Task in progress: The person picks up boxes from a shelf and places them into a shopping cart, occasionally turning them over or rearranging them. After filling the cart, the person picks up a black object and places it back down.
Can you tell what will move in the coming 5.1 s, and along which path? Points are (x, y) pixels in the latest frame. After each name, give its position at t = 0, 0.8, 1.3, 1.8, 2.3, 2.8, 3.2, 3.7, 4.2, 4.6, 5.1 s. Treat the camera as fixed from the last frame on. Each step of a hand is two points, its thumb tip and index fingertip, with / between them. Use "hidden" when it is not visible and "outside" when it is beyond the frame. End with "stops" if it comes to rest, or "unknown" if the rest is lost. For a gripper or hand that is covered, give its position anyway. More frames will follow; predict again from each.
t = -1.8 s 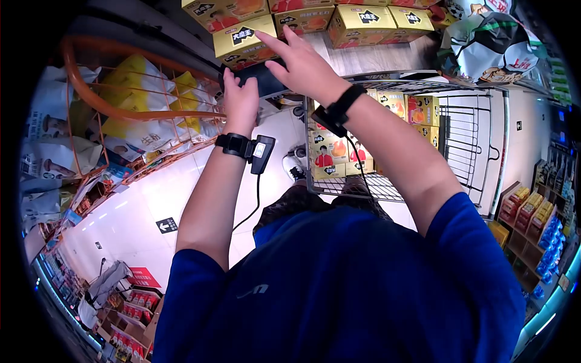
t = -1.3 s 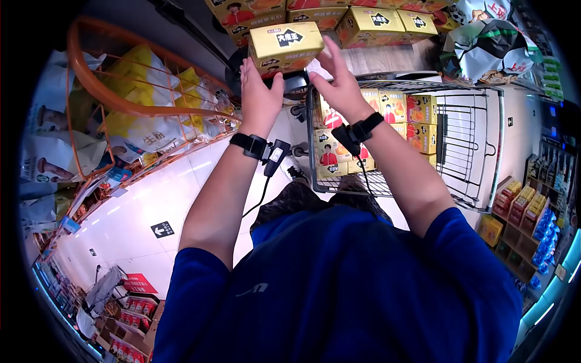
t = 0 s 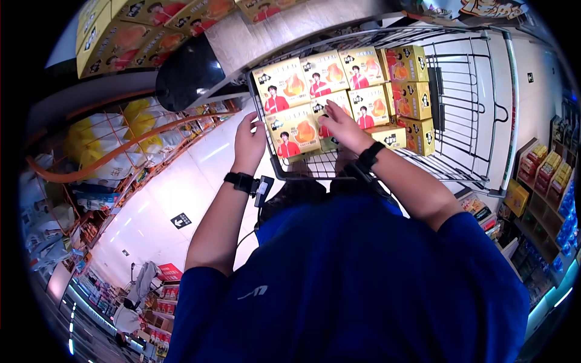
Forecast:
yellow snack box: (268, 8) outside (345, 87) (327, 70) stops
yellow snack box: outside outside outside outside outside outside (365, 138) (341, 154) (346, 151) stops
left hand: (260, 121)/(255, 112) (263, 14)/outside (333, 96)/(317, 72) (328, 96)/(314, 78) (314, 8)/outside (333, 2)/outside (338, 146)/(330, 130) (330, 159)/(329, 153) (284, 160)/(292, 160) (180, 170)/(183, 150) (122, 141)/(103, 118)
right hand: (319, 116)/(325, 100) (290, 5)/outside (360, 93)/(374, 67) (338, 73)/(350, 61) outside (384, 6)/outside (383, 142)/(391, 121) (351, 154)/(362, 141) (374, 157)/(378, 145) (413, 148)/(407, 128) (266, 41)/outside

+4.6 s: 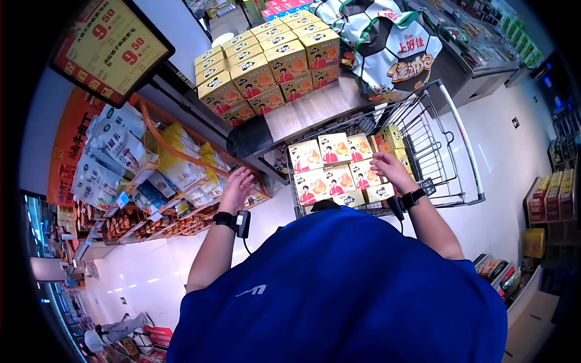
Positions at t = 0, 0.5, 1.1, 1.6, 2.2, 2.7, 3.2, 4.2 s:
yellow snack box: (220, 93) (220, 93) (213, 93) (205, 105) (312, 167) (349, 171) (340, 175) (339, 176)
left hand: (242, 171)/(245, 166) (229, 129)/(217, 120) (230, 109)/(215, 113) (240, 128)/(226, 126) (306, 170)/(307, 165) (331, 192)/(333, 188) (325, 199)/(327, 197) (291, 178)/(293, 179)
right hand: (374, 159)/(373, 154) (301, 99)/(299, 85) (220, 94)/(209, 76) (221, 106)/(204, 89) (317, 157)/(322, 158) (350, 164)/(355, 166) (343, 168)/(355, 167) (339, 145)/(349, 138)

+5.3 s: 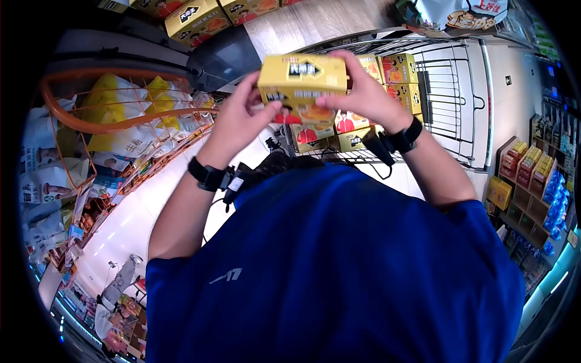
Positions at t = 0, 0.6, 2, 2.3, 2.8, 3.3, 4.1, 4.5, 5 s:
yellow snack box: (302, 86) (324, 151) (318, 150) stops
yellow snack box: hidden hidden outside outside (381, 53) (386, 72) (373, 63) stops
yellow snack box: (250, 9) (250, 9) (250, 9) (250, 9) (250, 9) (250, 9) (250, 9) outside (261, 20)
left hand: (277, 101)/(268, 72) (313, 159)/(307, 141) outside outside (362, 78)/(348, 39) (378, 78)/(372, 77) (251, 34)/(230, 28) (240, 16)/(230, 11) (256, 44)/(233, 35)
right hand: (319, 102)/(326, 55) (343, 159)/(337, 134) outside outside (391, 66)/(400, 48) (397, 72)/(396, 69) (348, 28)/(348, 17) (269, 1)/outside (282, 35)/(297, 5)

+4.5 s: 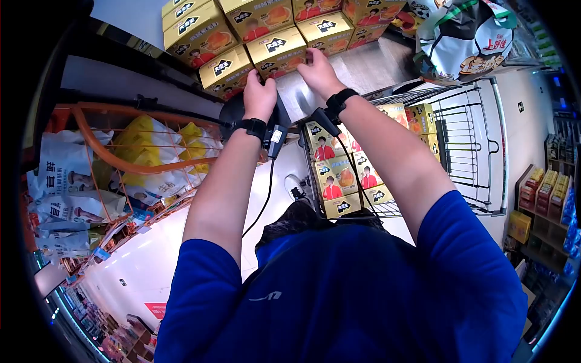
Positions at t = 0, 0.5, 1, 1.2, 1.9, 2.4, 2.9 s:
yellow snack box: (277, 53) (292, 83) (325, 95) (318, 100) (319, 104) (320, 101) (404, 142)
black price sign stand: (234, 114) (234, 114) (234, 114) (234, 114) (258, 200) (258, 200) (255, 219)
left hand: (271, 75)/(261, 67) (287, 107)/(265, 95) (294, 122)/(298, 94) (268, 135)/(280, 114) (251, 213)/(253, 215) (256, 216)/(256, 217) (245, 233)/(247, 237)
right hand: (297, 61)/(305, 48) (312, 100)/(324, 70) (338, 102)/(357, 80) (328, 109)/(345, 95) (330, 109)/(326, 110) (334, 105)/(327, 109) (417, 149)/(409, 148)

